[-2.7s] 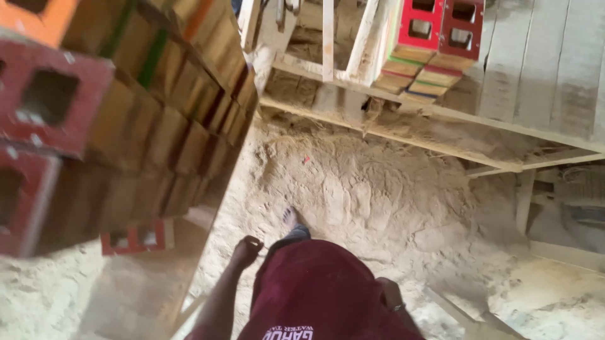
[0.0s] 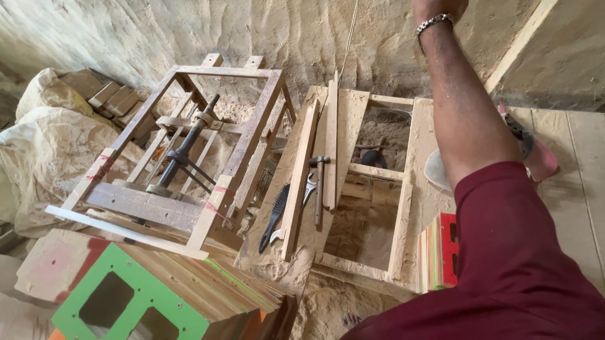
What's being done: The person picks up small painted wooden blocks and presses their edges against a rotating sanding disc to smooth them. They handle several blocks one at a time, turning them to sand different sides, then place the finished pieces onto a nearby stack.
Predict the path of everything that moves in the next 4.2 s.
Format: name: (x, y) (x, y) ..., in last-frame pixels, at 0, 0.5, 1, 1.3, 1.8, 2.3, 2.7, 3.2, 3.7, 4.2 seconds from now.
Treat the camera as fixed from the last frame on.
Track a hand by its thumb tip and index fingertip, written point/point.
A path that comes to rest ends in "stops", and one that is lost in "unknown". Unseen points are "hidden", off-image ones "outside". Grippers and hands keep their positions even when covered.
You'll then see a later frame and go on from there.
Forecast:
long thin wooden stick: hidden hidden (395, 102) (377, 175) (356, 249) (358, 294) hidden hidden hidden hidden
right hand: (428, 2)/outside (425, 3)/outside (377, 124)/(396, 115) (358, 230)/(374, 223) (343, 299)/(355, 295) outside outside outside outside outside

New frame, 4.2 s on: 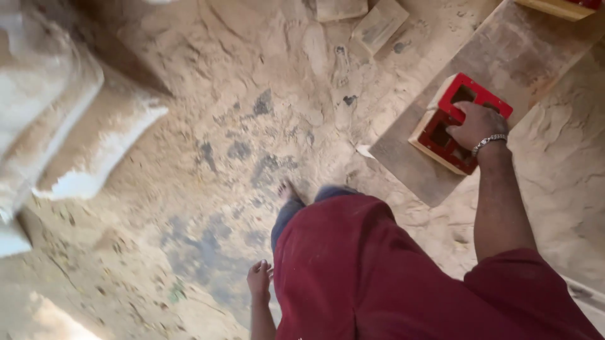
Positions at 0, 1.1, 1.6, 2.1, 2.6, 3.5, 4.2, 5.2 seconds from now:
dark red two-hole wooden block: (562, 7) outside outside outside outside outside outside outside
left hand: (266, 257)/(267, 257) outside outside outside outside outside outside outside
right hand: (450, 132)/(458, 107) outside/(503, 0) outside outside outside outside outside outside

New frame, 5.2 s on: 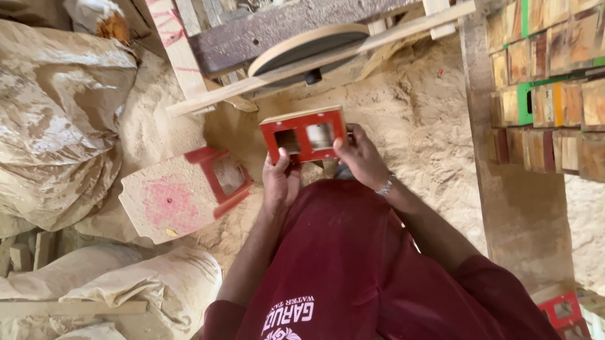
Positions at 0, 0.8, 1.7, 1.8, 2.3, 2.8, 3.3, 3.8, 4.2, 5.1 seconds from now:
dark red two-hole wooden block: (304, 135) (278, 86) (385, 96) (369, 112) (309, 117) (303, 100) (369, 76) (331, 110) (320, 82) (305, 100)
left hand: (280, 148)/(284, 137) (254, 102)/(262, 97) (359, 128)/(346, 104) (350, 144)/(331, 109) (295, 118)/(297, 112) (289, 98)/(294, 106) (358, 69)/(358, 77) (300, 114)/(306, 106) (289, 90)/(300, 82) (279, 77)/(294, 79)
right hand: (336, 142)/(336, 128) (313, 76)/(315, 100) (426, 100)/(416, 75) (407, 117)/(403, 86) (322, 106)/(313, 108) (315, 82)/(310, 93) (388, 56)/(374, 66) (366, 90)/(358, 85) (346, 60)/(341, 74) (334, 103)/(323, 111)

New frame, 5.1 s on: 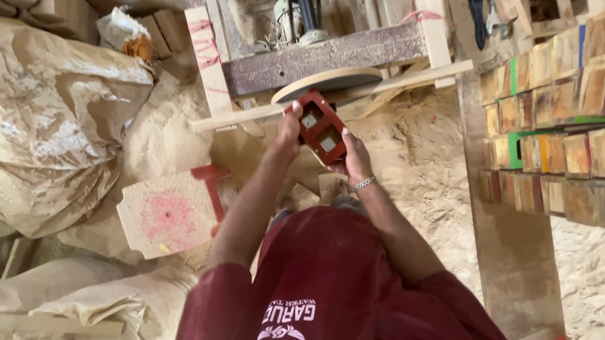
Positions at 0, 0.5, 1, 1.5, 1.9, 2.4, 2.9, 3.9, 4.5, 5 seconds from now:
dark red two-hole wooden block: (320, 128) (319, 167) (322, 152) (328, 116) (317, 131) (321, 153) (313, 126) (312, 174) (329, 122) (322, 126)
left hand: (297, 106)/(310, 109) (301, 158)/(305, 138) (293, 139)/(301, 132) (298, 117)/(308, 111) (294, 105)/(303, 103) (310, 140)/(309, 138) (292, 137)/(305, 133) (292, 180)/(282, 156) (301, 123)/(318, 130) (295, 118)/(313, 128)
right hand: (347, 133)/(335, 139) (325, 166)/(332, 144) (346, 148)/(346, 144) (350, 101)/(367, 103) (340, 130)/(345, 131) (340, 129)/(331, 134) (329, 101)/(339, 118) (330, 183)/(340, 158) (355, 108)/(348, 114) (347, 115)/(340, 125)

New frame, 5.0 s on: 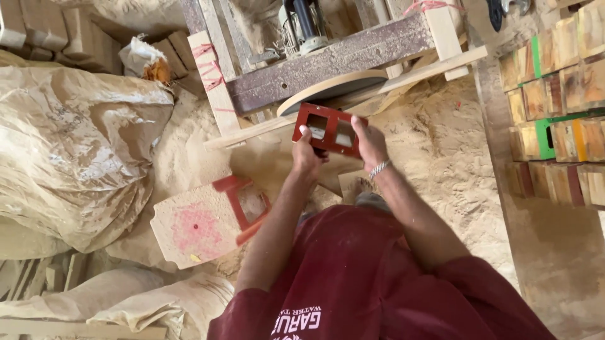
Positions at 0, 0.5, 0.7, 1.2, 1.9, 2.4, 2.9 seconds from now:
dark red two-hole wooden block: (330, 130) (322, 164) (327, 170) (323, 144) (315, 136) (337, 166) (390, 174)
left hand: (303, 125)/(322, 132) (304, 152)/(306, 144) (314, 171)/(308, 151) (304, 157)/(317, 152) (291, 142)/(300, 142) (327, 193)/(305, 175) (369, 203)/(368, 202)
right hand: (354, 117)/(349, 127) (343, 169)/(344, 152) (336, 174)/(341, 149) (339, 117)/(333, 125) (333, 113)/(336, 133) (374, 157)/(357, 150) (427, 166)/(403, 148)

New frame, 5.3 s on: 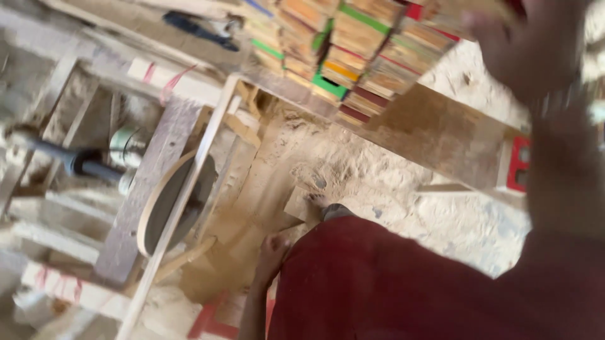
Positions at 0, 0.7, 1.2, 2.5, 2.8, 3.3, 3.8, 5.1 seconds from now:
dark red two-hole wooden block: (477, 13) (236, 237) (186, 235) (206, 184) (216, 165) (238, 174) (228, 234) (214, 204)
left hand: (288, 240)/(281, 235) (241, 262)/(226, 247) (175, 263)/(190, 249) (191, 209)/(210, 210) (200, 189)/(222, 191) (245, 211)/(223, 202) (230, 249)/(207, 240) (204, 212)/(211, 207)
right hand: (471, 30)/(489, 27) (252, 235)/(247, 208) (195, 210)/(207, 220) (218, 157)/(222, 153) (225, 138)/(230, 141) (260, 152)/(241, 148) (226, 228)/(213, 203) (209, 184)/(227, 197)

